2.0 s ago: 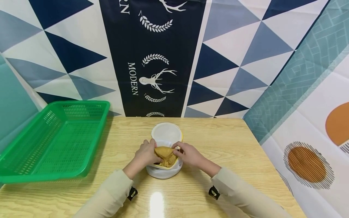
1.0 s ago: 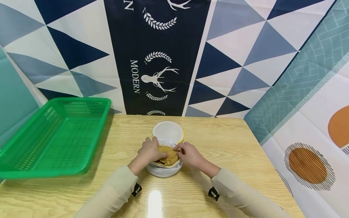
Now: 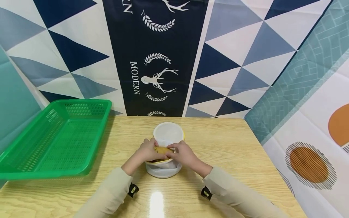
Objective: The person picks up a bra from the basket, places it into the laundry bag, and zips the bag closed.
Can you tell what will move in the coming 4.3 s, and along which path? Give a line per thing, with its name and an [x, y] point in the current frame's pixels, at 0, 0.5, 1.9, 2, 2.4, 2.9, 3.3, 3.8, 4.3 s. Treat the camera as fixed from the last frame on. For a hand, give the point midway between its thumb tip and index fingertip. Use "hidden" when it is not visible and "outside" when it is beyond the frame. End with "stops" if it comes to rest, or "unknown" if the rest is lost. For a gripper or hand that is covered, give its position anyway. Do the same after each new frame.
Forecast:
left hand: [168, 152] [157, 146] [161, 157] [160, 156] [160, 157] [163, 153] [166, 150] [170, 155] [168, 147]
right hand: [172, 151] [171, 152] [178, 150] [180, 149] [187, 144] [185, 141] [185, 144] [188, 142] [187, 141]

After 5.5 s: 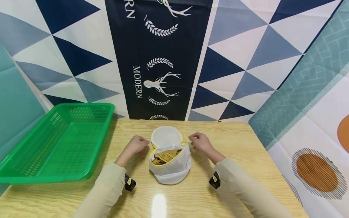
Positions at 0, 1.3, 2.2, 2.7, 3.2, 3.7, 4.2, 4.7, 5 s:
left hand: [154, 143] [159, 144] [160, 142] stops

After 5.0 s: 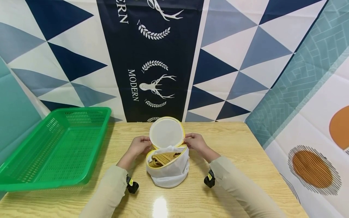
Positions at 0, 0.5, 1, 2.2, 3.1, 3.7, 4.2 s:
left hand: [157, 142] [156, 142] [155, 143] [154, 147] stops
right hand: [190, 138] [190, 138] [190, 137] [190, 140] [191, 143] [191, 144] [192, 145]

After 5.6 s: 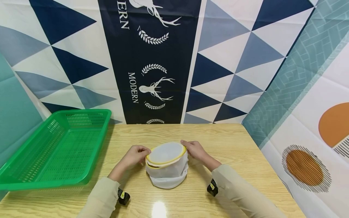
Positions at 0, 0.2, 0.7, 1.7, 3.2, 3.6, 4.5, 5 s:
left hand: [156, 152] [156, 152] [155, 151] [156, 149] [160, 143] [160, 143] [156, 145] [156, 144]
right hand: [189, 147] [188, 146] [185, 145] [182, 145] [181, 143] [180, 143] [181, 142] [183, 142]

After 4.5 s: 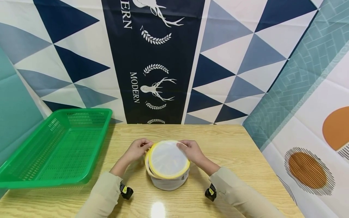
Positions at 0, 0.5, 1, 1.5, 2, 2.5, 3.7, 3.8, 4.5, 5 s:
right hand: [182, 143] [184, 142] [182, 146] [177, 139] [171, 142] [173, 144] [173, 142] [172, 142] [174, 142] [175, 142]

